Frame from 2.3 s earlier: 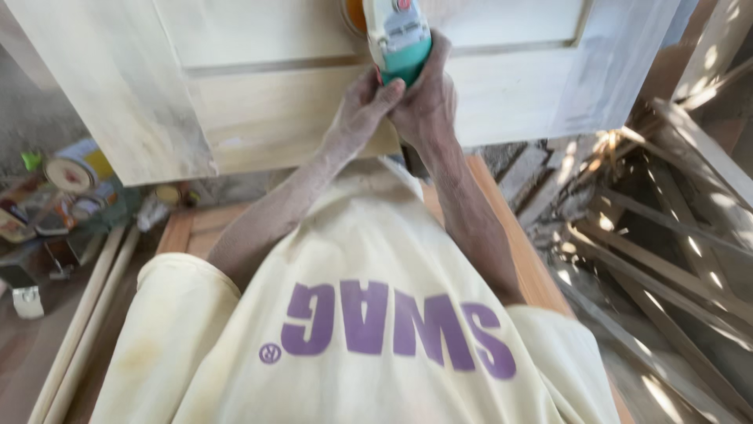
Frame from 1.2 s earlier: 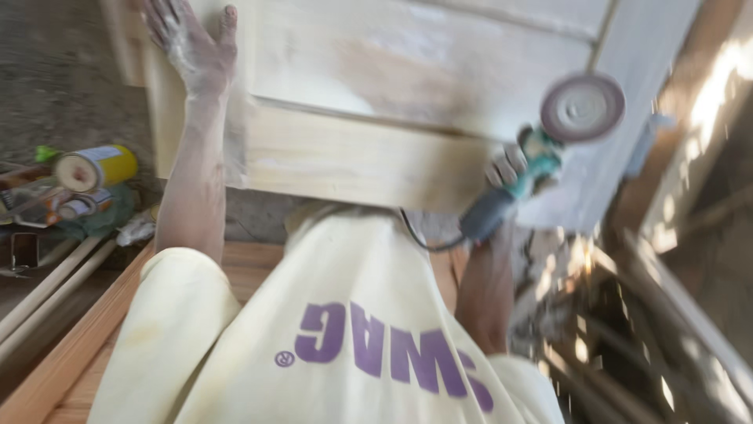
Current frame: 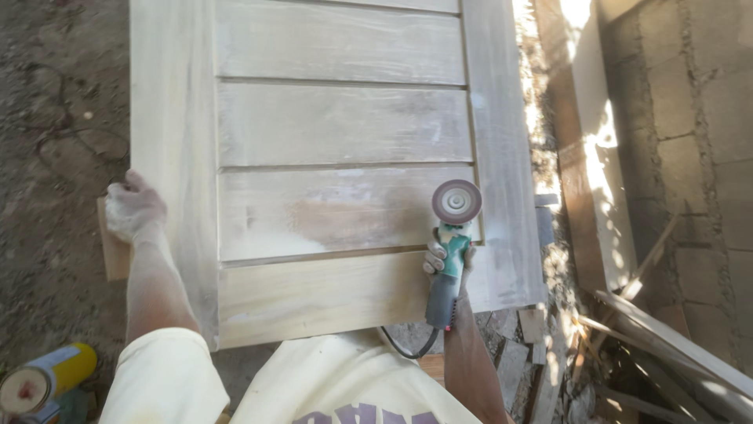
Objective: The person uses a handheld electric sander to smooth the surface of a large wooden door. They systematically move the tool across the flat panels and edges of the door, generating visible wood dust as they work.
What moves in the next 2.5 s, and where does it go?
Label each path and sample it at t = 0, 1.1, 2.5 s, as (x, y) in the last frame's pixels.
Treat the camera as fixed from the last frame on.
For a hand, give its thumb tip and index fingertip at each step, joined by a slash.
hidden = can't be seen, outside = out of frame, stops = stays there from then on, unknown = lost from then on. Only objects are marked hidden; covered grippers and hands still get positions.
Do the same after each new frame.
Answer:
green and white electric sander: (452, 253) (447, 255) (435, 249)
left hand: (129, 163)/(127, 188) (128, 151)/(127, 181) (186, 163)/(142, 161)
right hand: (478, 248)/(435, 228) (475, 248)/(432, 231) (461, 246)/(420, 232)

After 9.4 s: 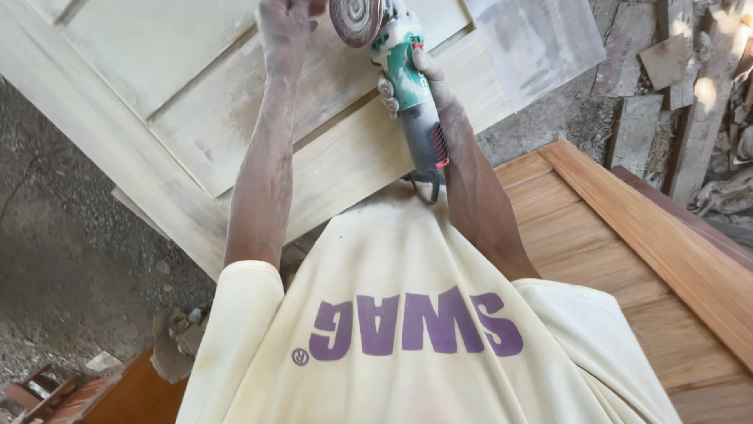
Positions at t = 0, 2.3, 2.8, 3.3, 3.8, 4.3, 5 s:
left hand: outside outside/(331, 3) (382, 31)/outside (395, 48)/outside (308, 3)/(311, 6) (350, 22)/outside (365, 24)/outside

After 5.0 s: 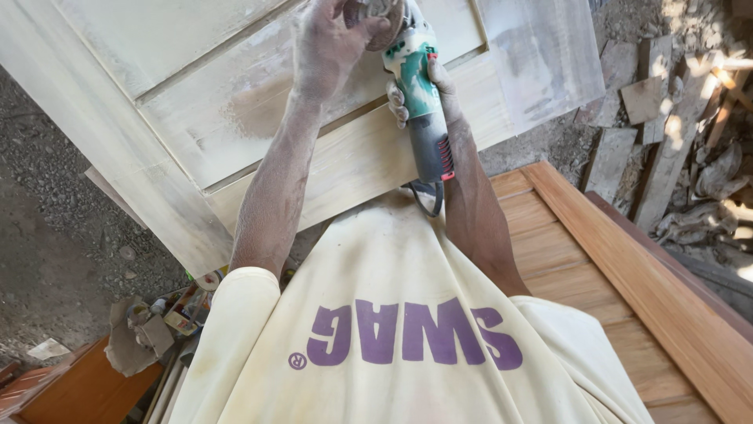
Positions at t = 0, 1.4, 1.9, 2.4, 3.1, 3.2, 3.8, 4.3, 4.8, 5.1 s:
green and white electric sander: (414, 80) (410, 92) (426, 109) (394, 85) (384, 87) (405, 75) (313, 137) (408, 79) (477, 38) (487, 35)
left hand: (386, 24)/outside (331, 25)/(311, 38) (436, 185)/(416, 150) (416, 186)/(423, 156) (394, 108)/(404, 105) (416, 97)/(425, 89) (332, 157)/(343, 148) (425, 97)/(430, 94) (496, 64)/(496, 69) (497, 58)/(497, 60)
right hand: (436, 56)/(395, 72) (429, 79)/(393, 83) (443, 104)/(409, 96) (390, 125)/(416, 62) (383, 103)/(410, 76) (398, 104)/(414, 62) (331, 166)/(324, 108) (411, 107)/(425, 53) (466, 72)/(496, 16) (476, 74)/(509, 18)

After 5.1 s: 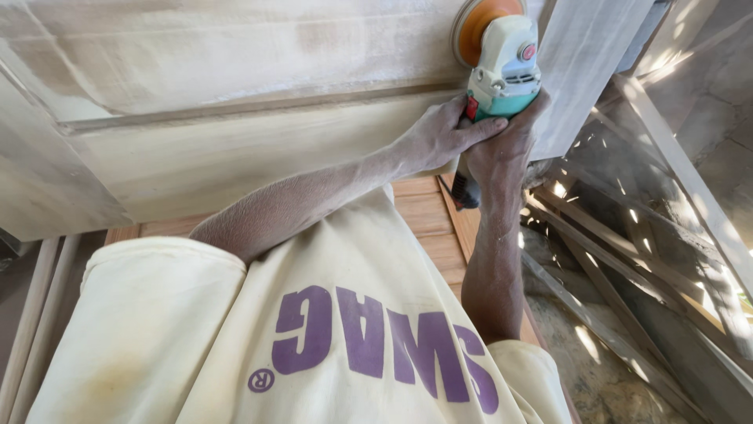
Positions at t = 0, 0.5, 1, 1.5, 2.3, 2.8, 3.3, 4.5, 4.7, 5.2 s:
green and white electric sander: (500, 82) (391, 83) (256, 81) (227, 88) (198, 81) (196, 65) outside outside outside outside
left hand: (503, 124)/(490, 105) (395, 132)/(392, 114) (266, 133)/(276, 108) (237, 141)/(248, 110) (201, 136)/(218, 101) (200, 122)/(216, 91) (199, 66)/(219, 42) (182, 55)/(205, 30) (179, 30)/(206, 13) (202, 16)/(223, 6)
right hand: (467, 111)/(529, 82) (367, 117)/(423, 78) (247, 121)/(285, 66) (219, 124)/(249, 74) (192, 127)/(230, 67) (190, 112)/(226, 51) (180, 57)/outside (174, 52)/outside (176, 20)/outside outside

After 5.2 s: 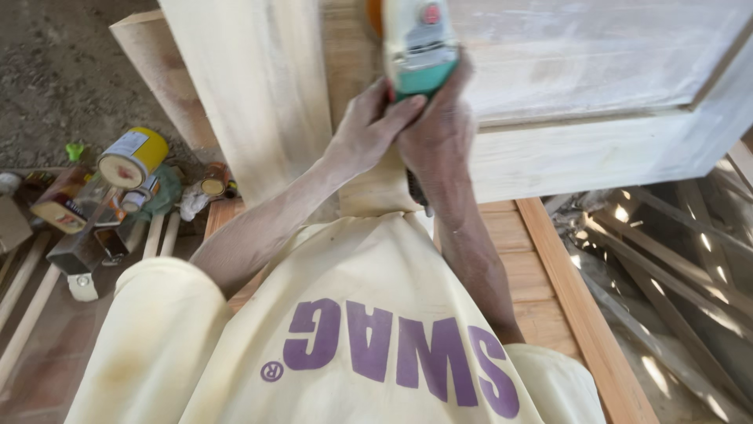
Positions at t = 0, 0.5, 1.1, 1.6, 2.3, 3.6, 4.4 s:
green and white electric sander: (419, 49) (376, 29) (378, 43) (477, 51) (502, 53) (539, 64) (552, 69)
left hand: (417, 101)/(415, 89) (374, 69)/(383, 53) (376, 90)/(383, 72) (468, 94)/(464, 84) (501, 96)/(492, 98) (541, 109)/(523, 105) (546, 112)/(531, 114)
right hand: (399, 85)/(457, 46) (360, 63)/(422, 12) (365, 82)/(422, 34) (449, 76)/(518, 46) (481, 82)/(543, 49) (516, 103)/(576, 69) (529, 100)/(592, 67)

